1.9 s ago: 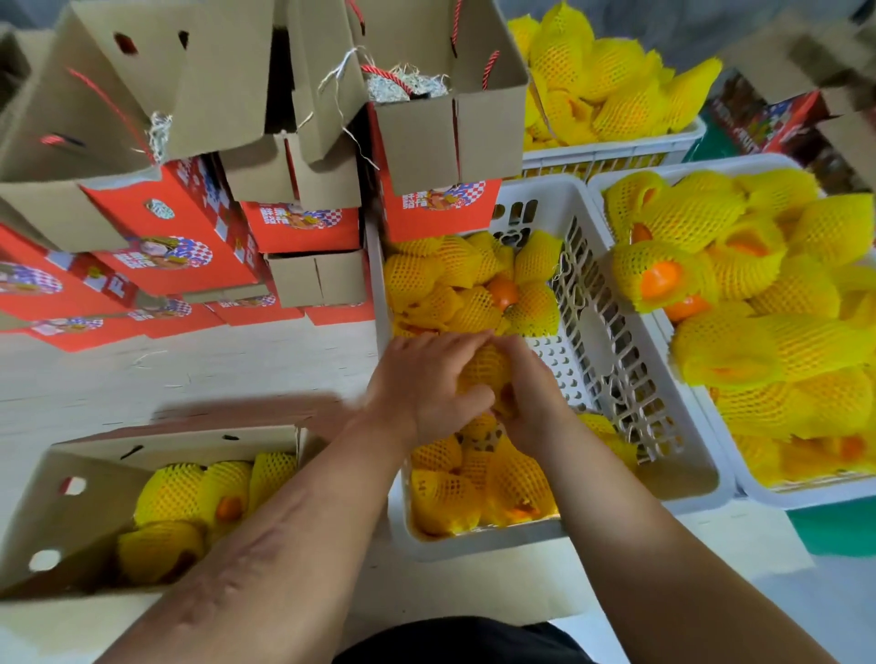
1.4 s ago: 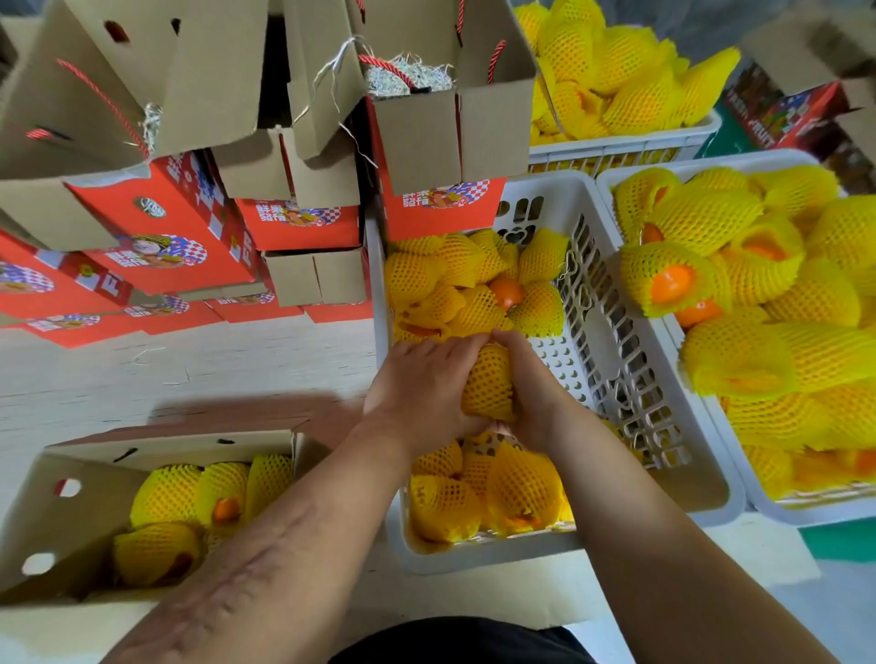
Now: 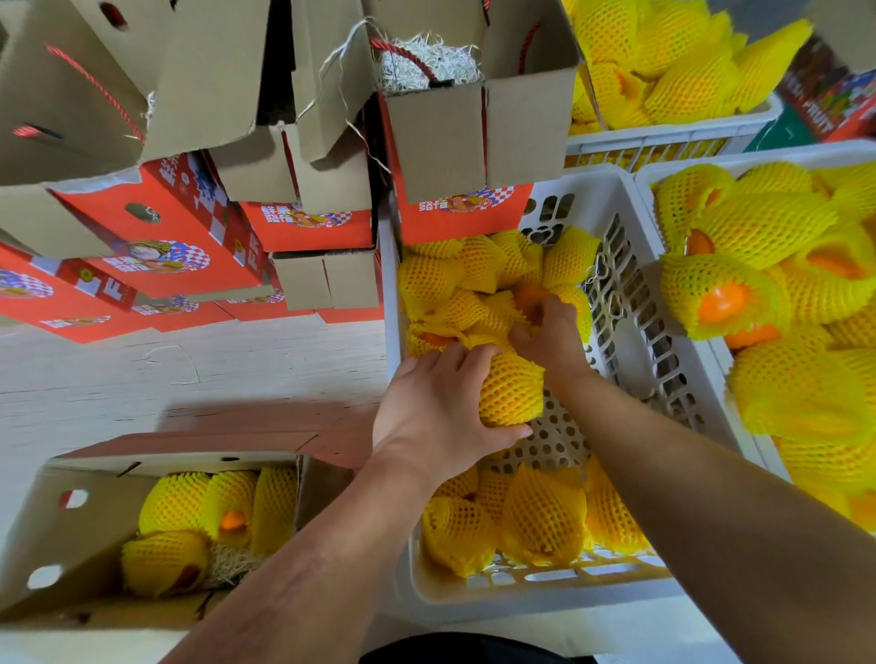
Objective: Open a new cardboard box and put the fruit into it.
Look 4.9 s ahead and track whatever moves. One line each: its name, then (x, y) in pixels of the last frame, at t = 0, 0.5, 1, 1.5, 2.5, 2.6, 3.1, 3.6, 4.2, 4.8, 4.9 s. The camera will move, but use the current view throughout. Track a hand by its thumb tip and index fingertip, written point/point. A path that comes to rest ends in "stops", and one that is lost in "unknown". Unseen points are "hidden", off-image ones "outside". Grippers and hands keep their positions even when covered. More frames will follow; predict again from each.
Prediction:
fruit in yellow foam net: (504, 389) (505, 390) (502, 387) (509, 381) (41, 529) (46, 536) (76, 580) (105, 636) hidden hidden hidden
fruit in yellow foam net: hidden hidden hidden (552, 324) (129, 529) (134, 544) (195, 593) (151, 569) hidden hidden hidden
fruit in yellow foam net: (543, 516) (543, 516) (543, 516) (543, 516) hidden hidden hidden hidden hidden (531, 501) (521, 497)
left hand: (531, 423)/(492, 340) (534, 424)/(490, 348) (533, 421)/(480, 357) (548, 422)/(491, 338) (26, 545)/(80, 481) (33, 550)/(79, 491) (81, 591)/(88, 539) (103, 572)/(121, 571) (168, 532)/(183, 524) (498, 413)/(513, 411) (501, 429)/(513, 426)
right hand: (518, 334)/(529, 310) (469, 316)/(480, 284) (432, 298)/(415, 266) (522, 354)/(556, 308) (110, 563)/(131, 507) (115, 586)/(143, 520) (194, 610)/(210, 557) (130, 601)/(167, 528) (214, 565)/(228, 552) (512, 512)/(525, 451) (514, 547)/(530, 484)

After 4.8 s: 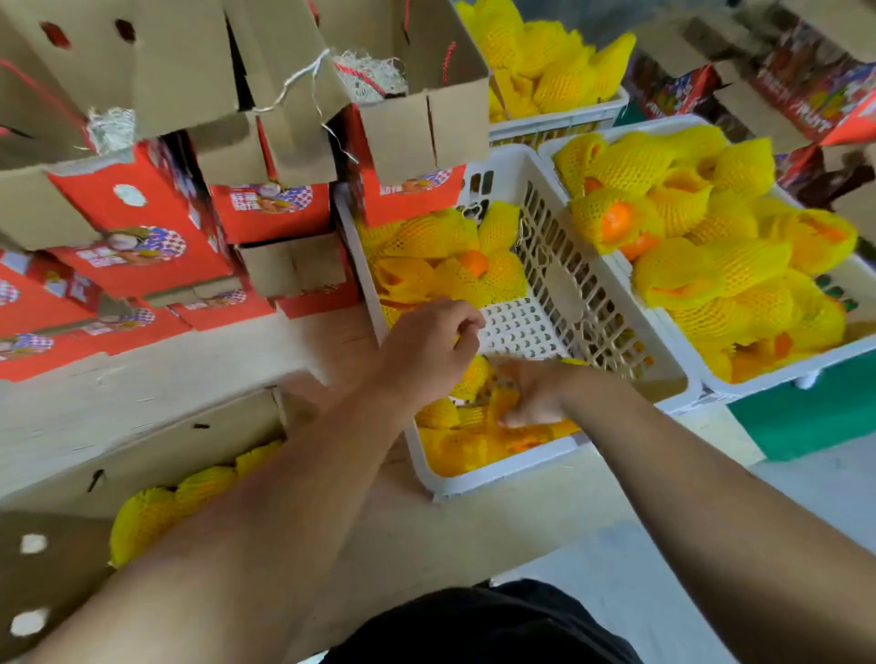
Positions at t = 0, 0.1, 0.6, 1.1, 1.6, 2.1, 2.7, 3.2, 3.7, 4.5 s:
fruit in yellow foam net: (509, 413) (501, 416) (491, 348) (494, 338) (485, 328) (422, 313) (52, 462) (76, 516) (84, 563) (84, 563)
fruit in yellow foam net: (577, 402) (577, 402) (577, 402) (577, 402) (574, 381) (484, 359) (182, 447) (165, 497) (170, 524) (170, 524)
fruit in yellow foam net: hidden hidden hidden hidden hidden (581, 380) (581, 380) (581, 380) (581, 380) (568, 414)
left hand: (473, 328)/(484, 327) (477, 345)/(486, 343) (498, 367)/(491, 297) (529, 368)/(491, 301) (506, 360)/(476, 293) (461, 322)/(425, 286) (27, 463)/(32, 447) (115, 523)/(137, 509) (147, 454)/(163, 443) (484, 338)/(490, 332)
right hand: (497, 416)/(497, 374) (504, 446)/(506, 403) (491, 311)/(485, 312) (494, 284)/(457, 325) (570, 425)/(546, 362) (490, 310)/(466, 332) (174, 422)/(191, 424) (152, 504)/(173, 479) (151, 472)/(135, 457) (559, 394)/(549, 364)

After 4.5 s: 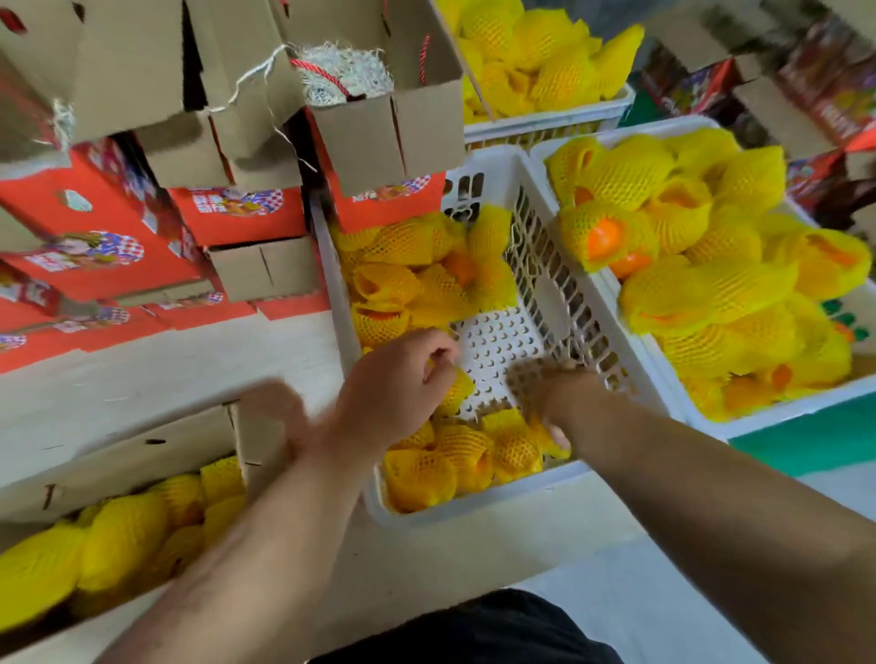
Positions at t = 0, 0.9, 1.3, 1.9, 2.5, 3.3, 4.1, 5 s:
fruit in yellow foam net: (550, 431) (462, 353) (454, 341) (211, 375) (31, 556) (45, 597) hidden (44, 593)
fruit in yellow foam net: (512, 445) (512, 445) (507, 440) (278, 410) (152, 503) (187, 486) stops
left hand: (451, 359)/(459, 352) (488, 387)/(454, 313) (481, 372)/(442, 310) (177, 360)/(215, 339) (7, 556)/(3, 511) (32, 614)/(48, 552) (62, 503)/(88, 489) (416, 376)/(406, 351)
right hand: (539, 413)/(532, 379) (483, 325)/(467, 341) (500, 466)/(487, 382) (260, 379)/(283, 361) (148, 532)/(179, 476) (47, 587)/(85, 581) (93, 508)/(65, 523) (419, 390)/(440, 346)

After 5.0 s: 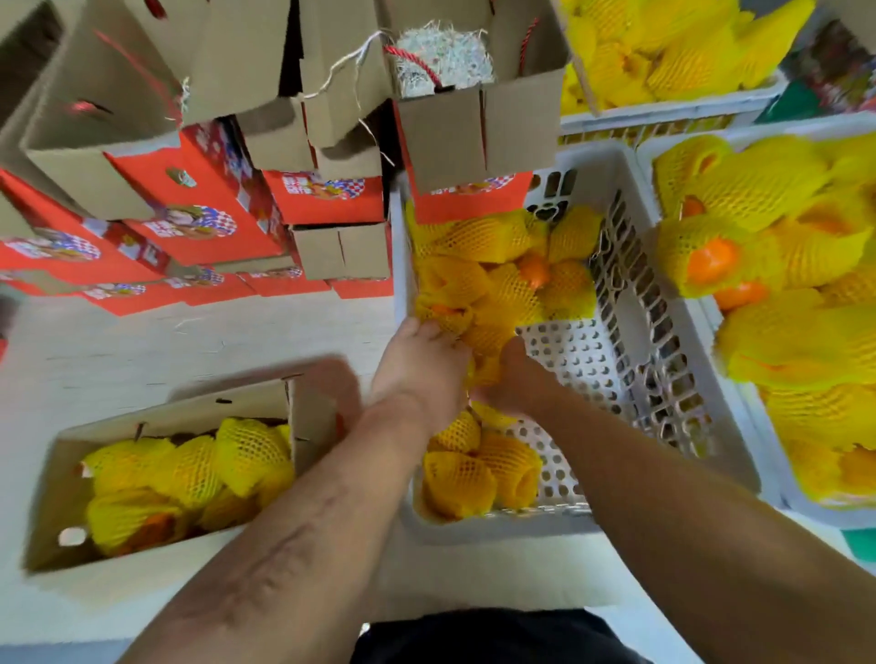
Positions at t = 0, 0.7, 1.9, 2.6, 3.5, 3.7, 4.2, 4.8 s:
open cardboard box: (178, 486) (178, 486) (178, 486) (178, 486) (180, 482) (199, 463) (200, 449) (200, 449)
fruit in yellow foam net: (485, 372) (483, 371) (174, 468) (210, 488) (216, 473) stops
fruit in yellow foam net: (509, 471) (512, 480) (242, 456) (307, 443) (359, 450) stops
left hand: (469, 382)/(463, 353) (499, 395)/(481, 327) (153, 518)/(149, 461) (190, 527)/(208, 463) (46, 499)/(68, 458) (61, 458)/(85, 422) (265, 395)/(285, 382) (443, 310)/(443, 300)
right hand: (471, 393)/(501, 350) (489, 450)/(507, 452) (137, 541)/(170, 459) (236, 507)/(242, 451) (283, 437)/(295, 432) (305, 440)/(314, 435) (348, 383)/(336, 365) (486, 315)/(477, 272)

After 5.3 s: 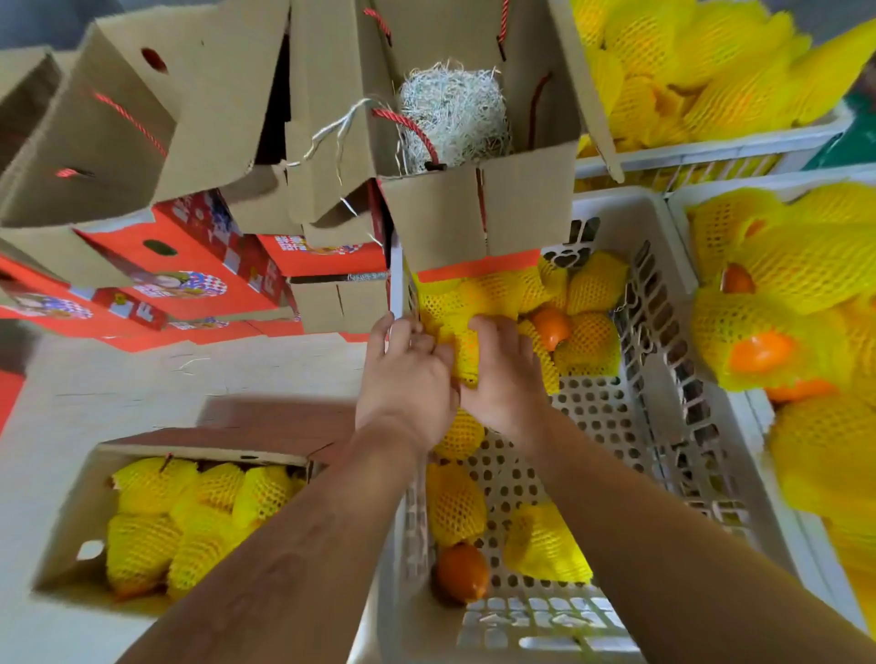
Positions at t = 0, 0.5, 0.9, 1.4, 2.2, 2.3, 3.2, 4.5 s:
fruit in yellow foam net: (463, 350) (477, 358) (480, 375) (483, 380) (474, 380) (476, 374) (72, 496) (138, 520)
fruit in yellow foam net: hidden (490, 313) (490, 313) (490, 313) (478, 337) (481, 335) (127, 528) (201, 525)
left hand: (455, 378)/(442, 357) (455, 382)/(441, 346) (495, 405)/(458, 297) (486, 415)/(473, 340) (488, 405)/(461, 354) (497, 400)/(463, 349) (22, 459)/(101, 425) (176, 502)/(201, 509)
right hand: (453, 388)/(473, 332) (462, 383)/(494, 340) (470, 333)/(473, 341) (487, 316)/(461, 361) (467, 387)/(480, 321) (471, 388)/(485, 328) (87, 527)/(140, 482) (247, 519)/(246, 484)

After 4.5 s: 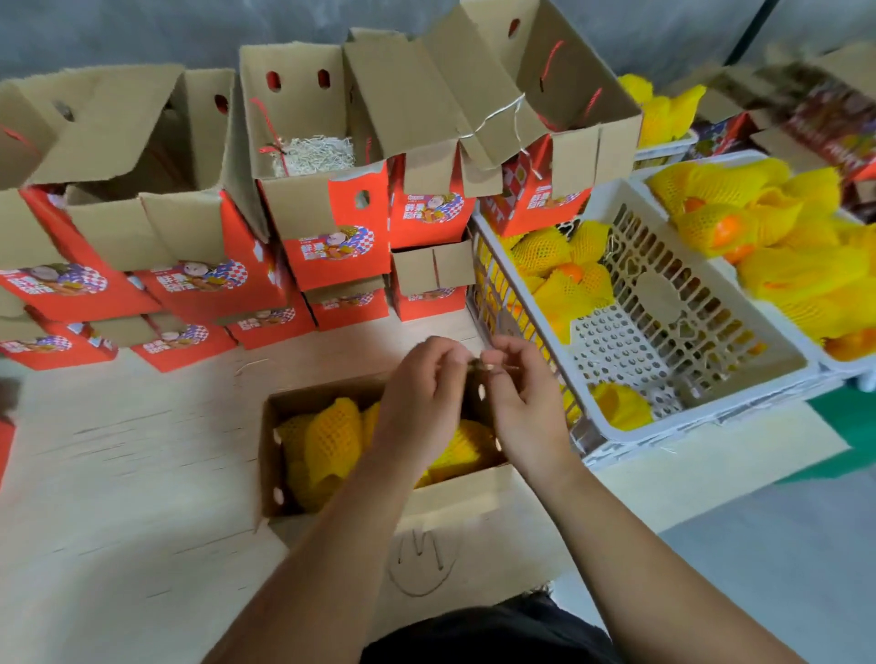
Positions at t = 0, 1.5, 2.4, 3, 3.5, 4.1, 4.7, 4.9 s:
bare orange fruit: (573, 447) (573, 447) (588, 367) (584, 329) (591, 322) (590, 322) (609, 300) (551, 325)
yellow foam net sleeve: (620, 407) (620, 407) (602, 407) (607, 368) (578, 325) (599, 317) (591, 289) (516, 329)
left hand: (456, 354)/(467, 362) (557, 344)/(564, 340) (575, 331)/(569, 339) (601, 338)/(567, 293) (617, 324)/(571, 307) (613, 331)/(569, 277) (586, 315)/(572, 289) (493, 325)/(501, 310)
right hand: (495, 367)/(488, 343) (603, 409)/(589, 408) (611, 381)/(574, 364) (612, 343)/(567, 307) (587, 321)/(583, 316) (608, 312)/(597, 299) (610, 320)/(601, 270) (541, 355)/(545, 292)

